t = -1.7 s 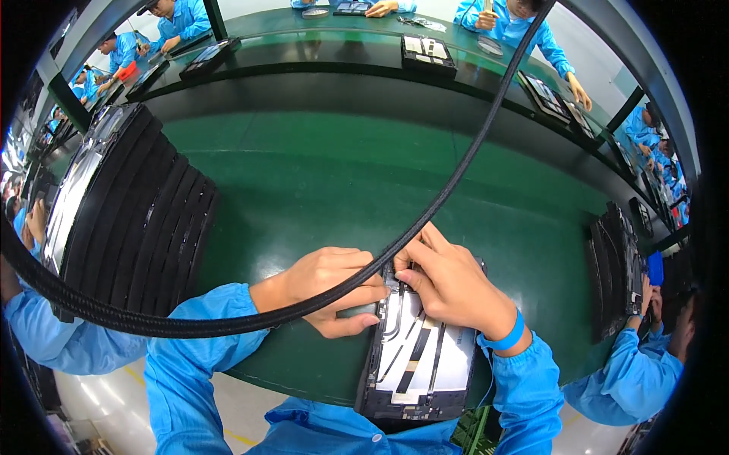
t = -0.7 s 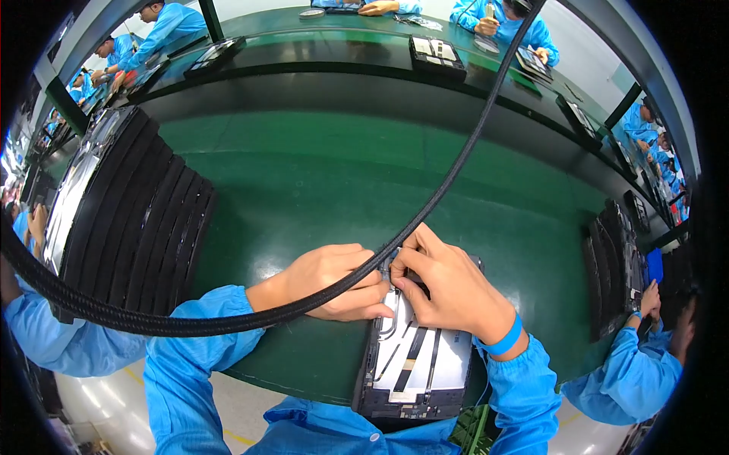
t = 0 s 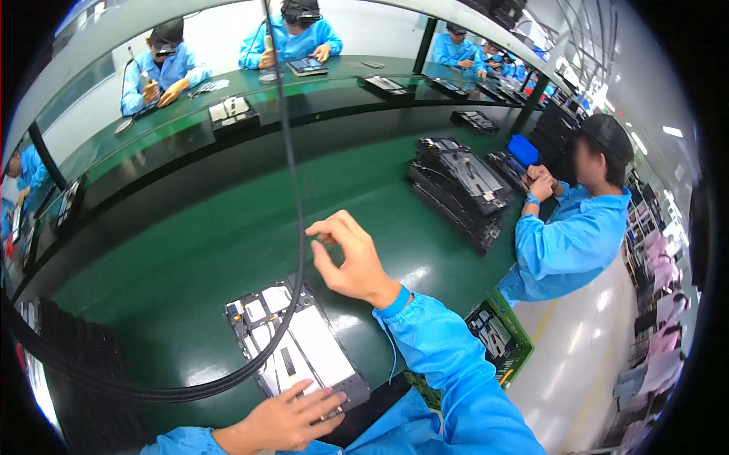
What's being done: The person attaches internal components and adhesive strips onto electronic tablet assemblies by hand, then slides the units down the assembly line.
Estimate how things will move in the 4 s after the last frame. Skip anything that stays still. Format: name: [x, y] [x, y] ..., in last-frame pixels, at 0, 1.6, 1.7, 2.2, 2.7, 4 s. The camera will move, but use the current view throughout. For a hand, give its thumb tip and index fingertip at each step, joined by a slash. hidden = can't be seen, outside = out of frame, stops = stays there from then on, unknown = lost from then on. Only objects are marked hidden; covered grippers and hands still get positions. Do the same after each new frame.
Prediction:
open black tablet assembly with silver panel: [296, 347] [146, 238] stops
open black tablet assembly with silver panel: [467, 173] [330, 222] [302, 285] [317, 335] stops
left hand: [315, 433]/[341, 418] [239, 280]/[226, 248] [239, 284]/[224, 250] [260, 315]/[255, 268] [273, 340]/[260, 277] [261, 332]/[258, 296]
right hand: [319, 248]/[313, 234] [357, 273]/[383, 185] [326, 340]/[345, 253] [313, 299]/[298, 271] [286, 293]/[282, 281] [306, 307]/[322, 300]

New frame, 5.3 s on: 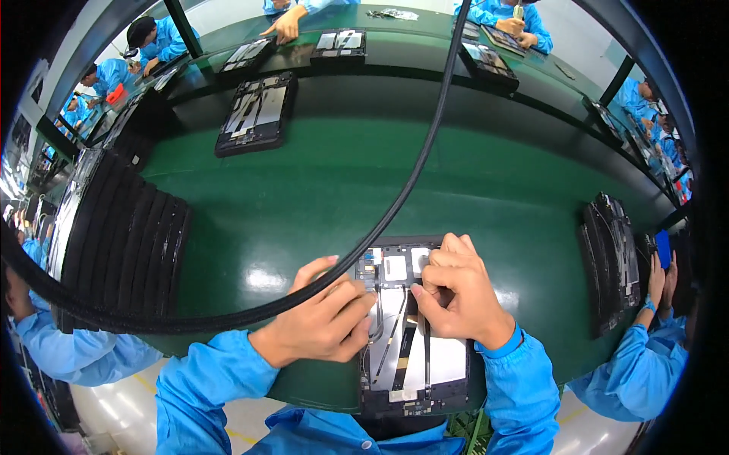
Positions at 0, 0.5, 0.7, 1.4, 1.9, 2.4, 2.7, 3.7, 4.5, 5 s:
left hand: [365, 325]/[373, 299] [403, 377]/[429, 345] [419, 366]/[446, 330] [427, 332]/[447, 311] [434, 337]/[437, 318] [434, 334]/[428, 319] [431, 331]/[430, 317] [438, 335]/[426, 320] [420, 323]/[415, 295] [344, 370]/[358, 359]
right hand: [421, 293]/[443, 301] [447, 280]/[464, 282] [451, 280]/[469, 284] [455, 284]/[477, 283] [449, 278]/[466, 282] [434, 270]/[436, 259] [425, 268]/[428, 254] [449, 288]/[430, 233] [453, 282]/[438, 222] [390, 345]/[385, 331]

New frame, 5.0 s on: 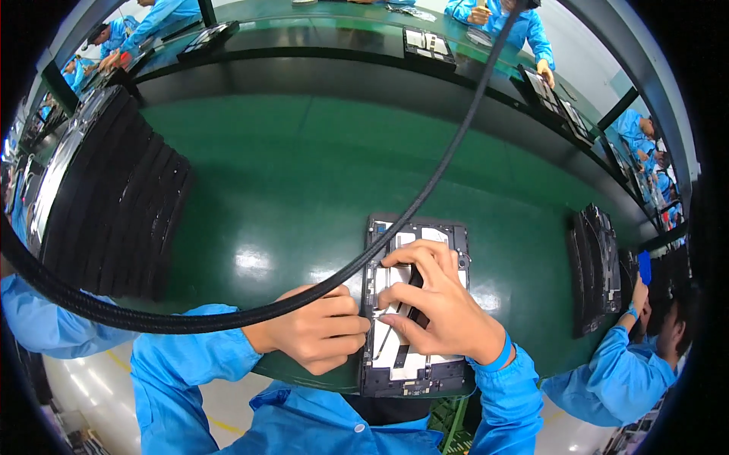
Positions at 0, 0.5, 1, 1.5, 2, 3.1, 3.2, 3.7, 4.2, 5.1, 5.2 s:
open black tablet assembly with silver panel: [416, 305] [406, 289] [409, 281] [427, 295] [432, 300] [424, 294] [425, 298] [432, 305] [436, 307] [415, 298] [417, 299]
left hand: [340, 346]/[356, 335] [347, 350]/[363, 340] [351, 359]/[360, 351] [350, 348]/[359, 338] [349, 327]/[361, 315] [349, 325]/[366, 313] [351, 325]/[366, 314] [351, 325]/[367, 311] [350, 301]/[367, 288] [345, 282]/[376, 267] [347, 281]/[378, 266]
right hand: [391, 322]/[388, 305] [401, 317]/[399, 310] [411, 316]/[401, 306] [395, 313]/[380, 297] [392, 307]/[378, 288] [399, 308]/[383, 286] [401, 304]/[384, 282] [394, 268]/[386, 244] [390, 263]/[389, 243] [393, 256]/[394, 235] [394, 256]/[393, 236]

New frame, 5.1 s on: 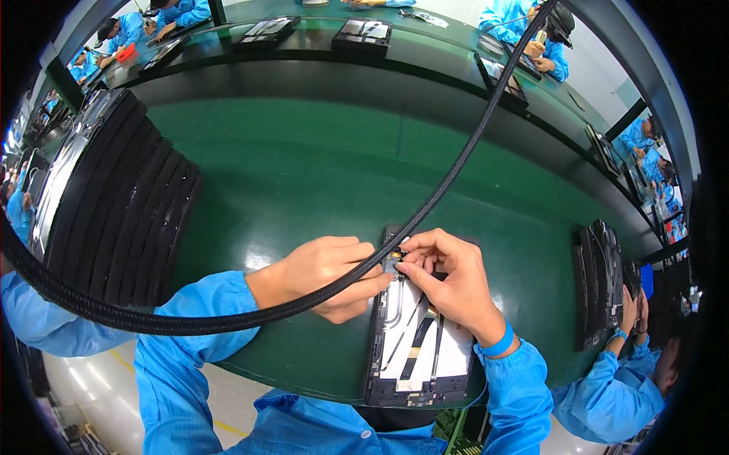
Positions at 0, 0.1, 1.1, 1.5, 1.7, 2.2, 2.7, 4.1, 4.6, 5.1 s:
open black tablet assembly with silver panel: [425, 318] [426, 319] [467, 344] [459, 226] [392, 115] [323, 97] stops
open black tablet assembly with silver panel: [606, 278] [606, 278] [605, 275] [603, 266] [613, 258] [444, 324] [421, 344] [423, 343] [426, 339] [426, 337]
left hand: [353, 292]/[384, 279] [355, 291]/[386, 278] [380, 381]/[413, 360] [401, 281]/[428, 272] [385, 173]/[394, 154] [388, 277]/[412, 238] [367, 299]/[408, 250] [374, 306]/[408, 246] [369, 320]/[383, 305] [379, 333]/[383, 301]
right hand: [402, 269]/[404, 248] [402, 269]/[403, 249] [595, 280]/[621, 263] [587, 297]/[620, 261] [582, 303]/[626, 269] [406, 381]/[463, 325] [413, 284]/[419, 270] [427, 311]/[432, 303] [426, 320]/[433, 312] [442, 313]/[448, 307]

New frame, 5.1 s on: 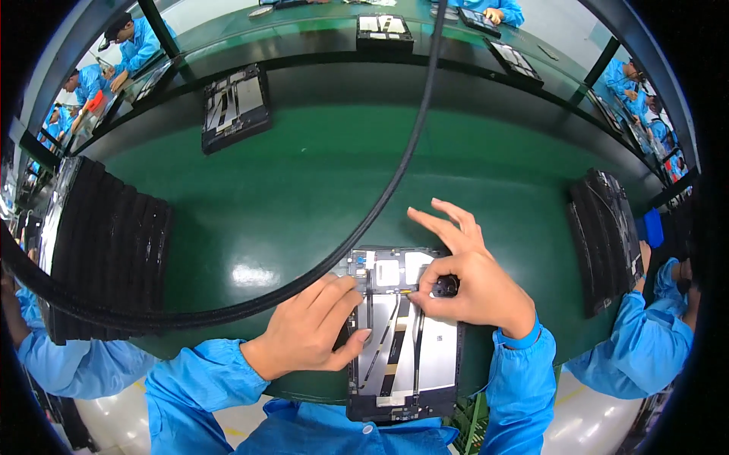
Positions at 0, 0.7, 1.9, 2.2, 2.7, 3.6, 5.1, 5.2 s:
left hand: [359, 333]/[355, 300] [384, 362]/[427, 343] [401, 341]/[431, 321] [402, 344]/[432, 321] [420, 368]/[421, 330] [421, 348]/[419, 324] [430, 352]/[416, 325] [431, 351]/[415, 324]
right hand: [423, 303]/[429, 296] [449, 290]/[453, 283] [450, 294]/[454, 286] [451, 295]/[454, 287] [442, 285]/[447, 275] [416, 279]/[425, 270] [445, 298]/[424, 245] [444, 297]/[423, 247]

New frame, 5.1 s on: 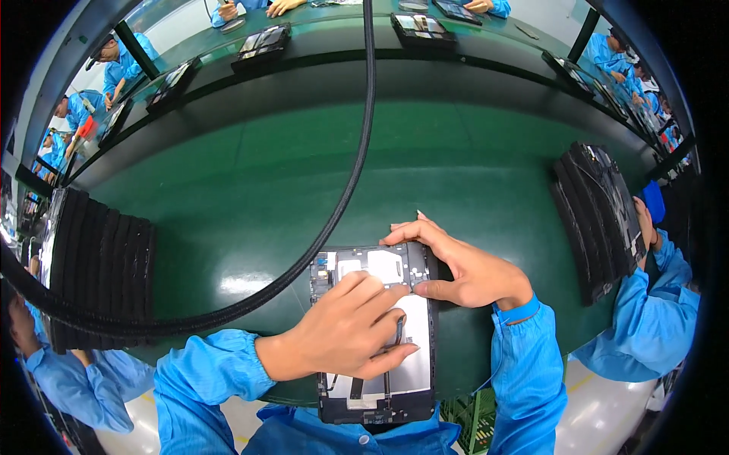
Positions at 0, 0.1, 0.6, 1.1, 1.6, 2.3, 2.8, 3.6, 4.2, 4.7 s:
left hand: [403, 349]/[385, 322] [403, 348]/[384, 321] [406, 336]/[387, 312] [306, 273]/[306, 266] [314, 286]/[310, 246] [310, 381]/[298, 374] [313, 398]/[314, 386] [308, 365]/[306, 358] [310, 363]/[311, 354] [314, 351]/[313, 340]
right hand: [417, 293]/[387, 239] [416, 292]/[387, 242] [421, 289]/[388, 244] [427, 283]/[396, 218] [419, 275]/[398, 210] [350, 347]/[354, 340] [344, 341]/[348, 332] [331, 334]/[336, 325] [328, 331]/[335, 321] [324, 309]/[330, 300]

